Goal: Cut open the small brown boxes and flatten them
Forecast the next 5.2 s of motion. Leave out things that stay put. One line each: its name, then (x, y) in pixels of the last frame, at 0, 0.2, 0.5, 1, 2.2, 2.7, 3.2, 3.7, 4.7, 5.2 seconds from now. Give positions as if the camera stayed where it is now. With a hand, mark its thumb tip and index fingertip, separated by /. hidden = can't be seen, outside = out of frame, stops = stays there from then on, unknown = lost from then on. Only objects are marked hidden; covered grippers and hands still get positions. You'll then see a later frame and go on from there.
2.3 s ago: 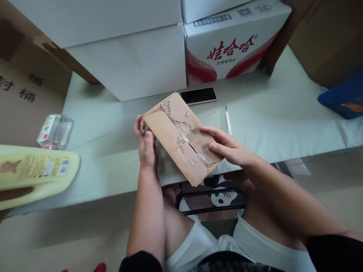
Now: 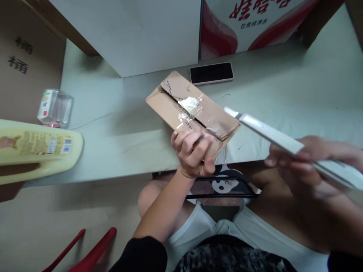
small brown cardboard box: (192, 117) (191, 116) (192, 115) (192, 115) (184, 109) (181, 104) (197, 101) (207, 93) (232, 129) (216, 118)
white utility knife: hidden (264, 166) (251, 150) (257, 168) hidden (251, 104) (245, 112) stops
left hand: (211, 159)/(212, 141) (208, 160)/(203, 153) (209, 161)/(210, 141) (210, 161)/(210, 141) (187, 151)/(164, 126) (146, 123)/(149, 116) (163, 123)/(165, 117) (178, 125)/(174, 119) unknown

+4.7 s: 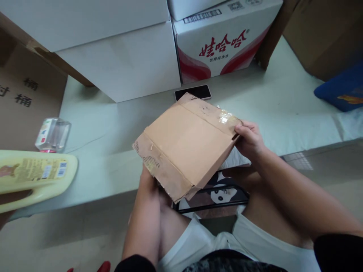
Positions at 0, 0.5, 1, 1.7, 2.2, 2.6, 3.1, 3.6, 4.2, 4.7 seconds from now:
small brown cardboard box: (187, 145) (180, 137) (201, 153) (170, 117) (247, 60) (307, 15) (286, 10) (281, 43) stops
small brown cardboard box: (69, 68) (69, 68) (69, 68) (69, 68) (69, 68) (69, 68) (69, 68) (69, 68) (60, 72) (45, 99)
right hand: (232, 128)/(236, 136) (226, 127)/(222, 132) (222, 128)/(219, 127) (206, 145)/(206, 146) unknown

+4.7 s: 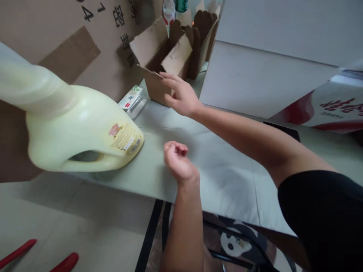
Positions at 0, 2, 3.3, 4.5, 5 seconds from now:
small brown cardboard box: (162, 66) (304, 138) (312, 152) (284, 161) (319, 162)
white utility knife: (316, 176) (316, 176) (316, 176) (319, 175) outside
left hand: (173, 144)/(176, 148) (266, 134)/(261, 136) (284, 156)/(272, 156) (277, 154)/(277, 146) (322, 179)/(318, 168)
right hand: (166, 95)/(158, 86) (355, 202)/(317, 172) (359, 194)/(324, 160) (320, 185)/(319, 173) outside

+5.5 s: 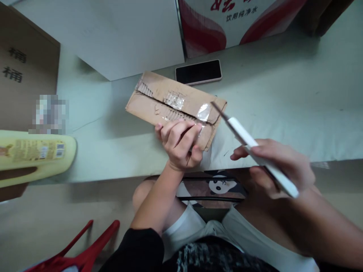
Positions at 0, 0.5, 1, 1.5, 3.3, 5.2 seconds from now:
small brown cardboard box: (177, 110) (172, 101) (169, 105) (162, 113) (155, 110) (191, 155)
white utility knife: (255, 150) (242, 160) (240, 155) (282, 108) (228, 109) (228, 109)
left hand: (196, 149)/(201, 126) (195, 149)/(199, 127) (196, 149)/(197, 135) (197, 148)/(199, 135) (123, 142)/(143, 131) unknown
right hand: (246, 165)/(238, 160) (234, 162)/(223, 152) (228, 152)/(218, 143) (270, 135)/(246, 120) (199, 137)/(209, 111) (224, 122)/(221, 114)

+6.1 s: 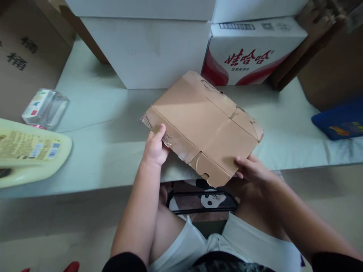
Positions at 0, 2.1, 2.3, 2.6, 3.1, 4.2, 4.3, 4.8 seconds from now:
small brown cardboard box: (203, 128) hidden (313, 48) (326, 48) stops
small brown cardboard box: (91, 39) (91, 39) (91, 39) (91, 39) (91, 39) (72, 31) (73, 32) (47, 58)
left hand: (164, 123)/(165, 122) (172, 113)/(181, 120) (164, 115)/(176, 122) (143, 120)/(163, 117) (101, 138)/(114, 122) (103, 131)/(107, 129) (100, 131)/(107, 129) (86, 142)/(96, 138)

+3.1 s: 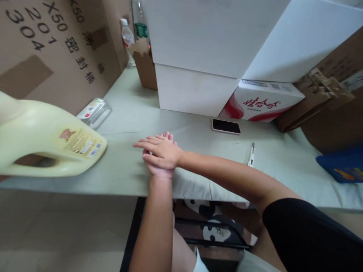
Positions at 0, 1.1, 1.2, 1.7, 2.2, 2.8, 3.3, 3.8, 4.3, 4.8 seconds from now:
small brown cardboard box: (145, 65) (139, 66) (139, 67) (125, 81) (196, 141) (264, 134) (246, 143) (237, 127) (262, 123) (258, 144)
left hand: (145, 144)/(158, 132) (145, 138)/(151, 137) (143, 138)/(151, 138) (139, 145)/(147, 143) (140, 136)/(144, 127) (209, 134)/(206, 132) (210, 133)/(213, 127) (188, 127)/(186, 125) (213, 140)/(213, 148) (211, 143)/(197, 125)

